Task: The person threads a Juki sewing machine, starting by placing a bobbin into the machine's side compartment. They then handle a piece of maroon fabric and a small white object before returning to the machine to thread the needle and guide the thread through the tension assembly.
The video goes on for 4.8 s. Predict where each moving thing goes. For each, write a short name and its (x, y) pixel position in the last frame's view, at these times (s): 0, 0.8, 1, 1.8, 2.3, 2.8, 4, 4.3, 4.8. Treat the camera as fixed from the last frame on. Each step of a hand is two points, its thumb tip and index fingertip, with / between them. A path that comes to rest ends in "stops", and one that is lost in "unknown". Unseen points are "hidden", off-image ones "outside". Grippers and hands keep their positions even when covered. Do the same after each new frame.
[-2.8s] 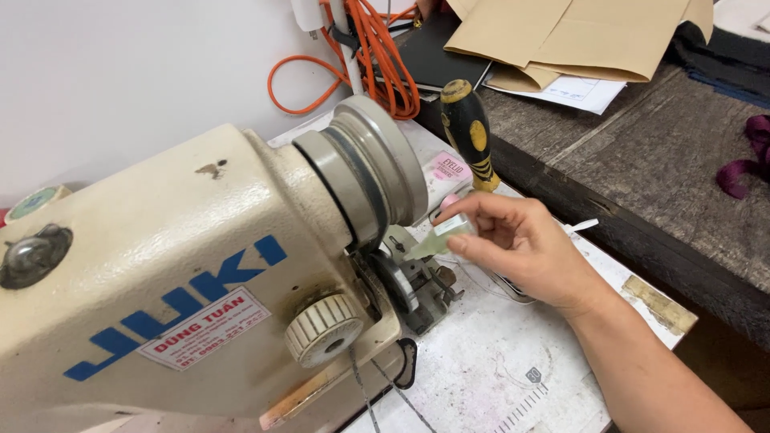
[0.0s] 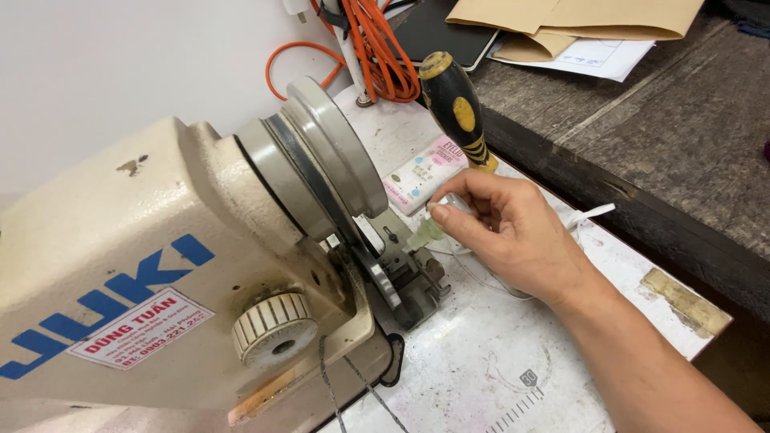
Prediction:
small clear oil bottle: (436, 224) (438, 209) (443, 216) (444, 262) (434, 249) (430, 250) (462, 266) (441, 343) (407, 336)
right hand: (432, 210)/(426, 213) (437, 196)/(431, 205) (445, 188)/(447, 208) (427, 247)/(442, 258) (431, 245)/(427, 242) (431, 240)/(429, 237) (483, 259)/(481, 258) (448, 366)/(458, 333) (403, 352)/(429, 331)

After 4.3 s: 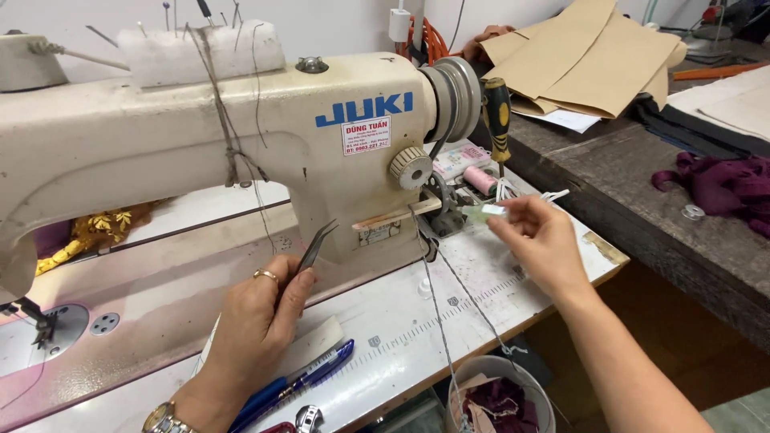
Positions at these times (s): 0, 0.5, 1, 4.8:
small clear oil bottle: (486, 213) (463, 212) (467, 212) (480, 158)
curved metal tweezers: (314, 248) (314, 250) (313, 254) (196, 279)
left hand: (307, 278)/(302, 294) (308, 280)/(304, 294) (303, 286)/(301, 296) (253, 292)/(254, 303)
right hand: (490, 222)/(495, 211) (461, 219)/(475, 213) (465, 218)/(479, 217) (484, 153)/(481, 153)

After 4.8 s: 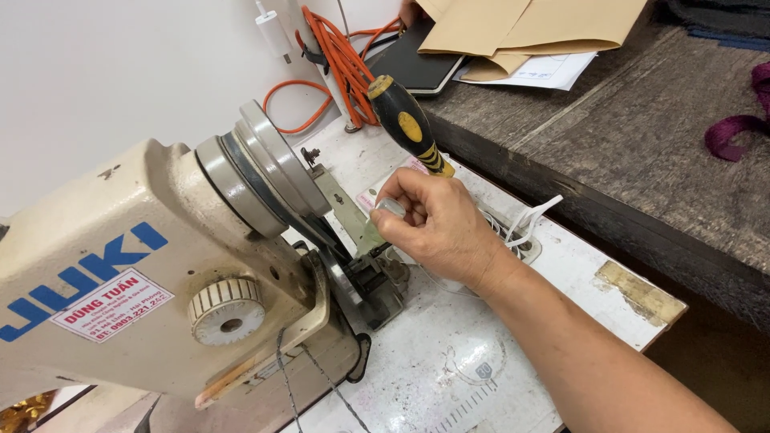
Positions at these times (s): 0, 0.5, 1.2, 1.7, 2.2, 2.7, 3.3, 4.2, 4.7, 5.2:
small clear oil bottle: (379, 224) (374, 211) (370, 219) (390, 244) outside outside outside outside outside outside
curved metal tweezers: (146, 419) (167, 415) (205, 410) outside outside outside outside outside outside outside
right hand: (380, 216)/(380, 213) (384, 206)/(384, 195) (371, 214)/(381, 211) (395, 272)/(418, 262) outside outside outside outside outside outside

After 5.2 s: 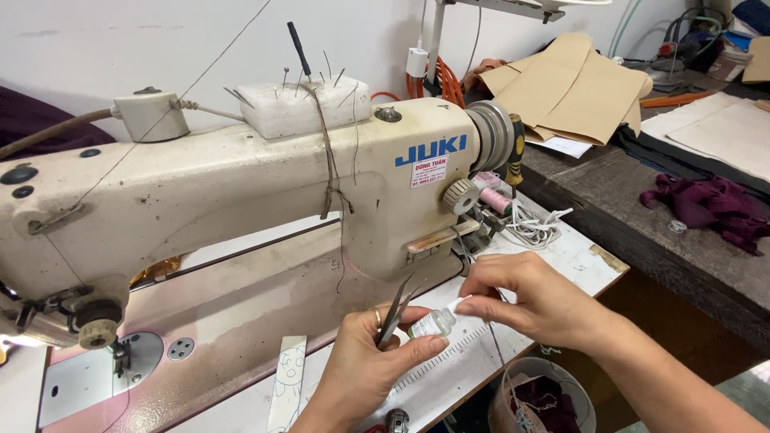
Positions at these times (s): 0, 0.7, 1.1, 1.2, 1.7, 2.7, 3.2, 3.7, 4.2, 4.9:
small clear oil bottle: (432, 325) (428, 319) (429, 324) (431, 325) (427, 331) outside hidden outside outside hidden
small white bottle cap: (460, 307) (456, 300) (458, 310) (461, 312) outside hidden hidden outside hidden hidden
curved metal tweezers: (392, 314) (389, 306) (397, 312) (399, 316) (250, 418) outside outside outside hidden outside
maroon satin fabric: (42, 123) (42, 123) (42, 123) (42, 123) (42, 123) (42, 123) (42, 123) outside outside outside
right hand: (458, 309)/(471, 311) (456, 318)/(449, 296) (453, 316)/(467, 322) (454, 317)/(469, 323) (411, 354)/(405, 318) outside outside outside unknown

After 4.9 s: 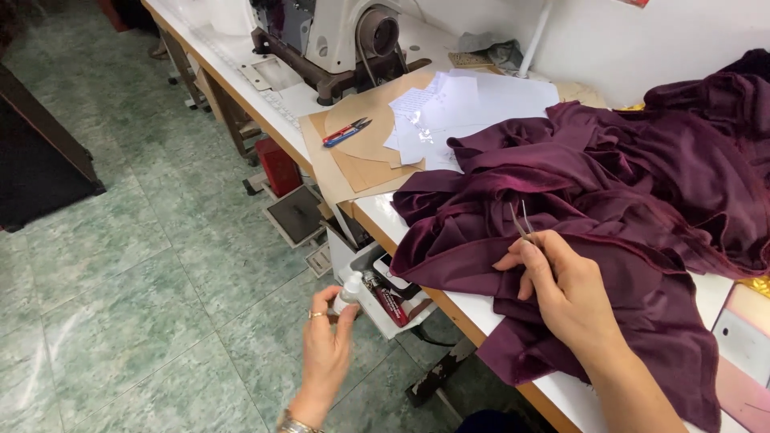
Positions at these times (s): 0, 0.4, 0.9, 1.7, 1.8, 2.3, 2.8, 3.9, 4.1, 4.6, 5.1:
small clear oil bottle: (348, 297) (387, 292) (394, 301) stops
small white bottle cap: (354, 281) (404, 304) (402, 319) stops
curved metal tweezers: (523, 226) (524, 225) (535, 220) (397, 135) (385, 137) (378, 148) stops
light gray plastic drawer: (387, 297) (401, 300) (401, 300) (401, 300) (401, 300) (401, 300) (401, 300) (353, 321) (347, 319) (342, 316) (352, 314)
left hand: (349, 305)/(344, 291) (380, 297)/(383, 282) (373, 298)/(393, 295) (399, 158)/(394, 159) (385, 150)/(375, 153) (375, 247)/(370, 236) (385, 284)/(345, 256) (336, 310)/(299, 301) (333, 314)/(300, 302) (323, 298)/(301, 300) (289, 297)/(302, 305)
right hand: (525, 246)/(511, 258) (525, 244)/(506, 251) (536, 242)/(513, 259) (536, 238)/(499, 252) (535, 236)/(499, 257) (527, 238)/(497, 264) (533, 243)/(502, 268) stops

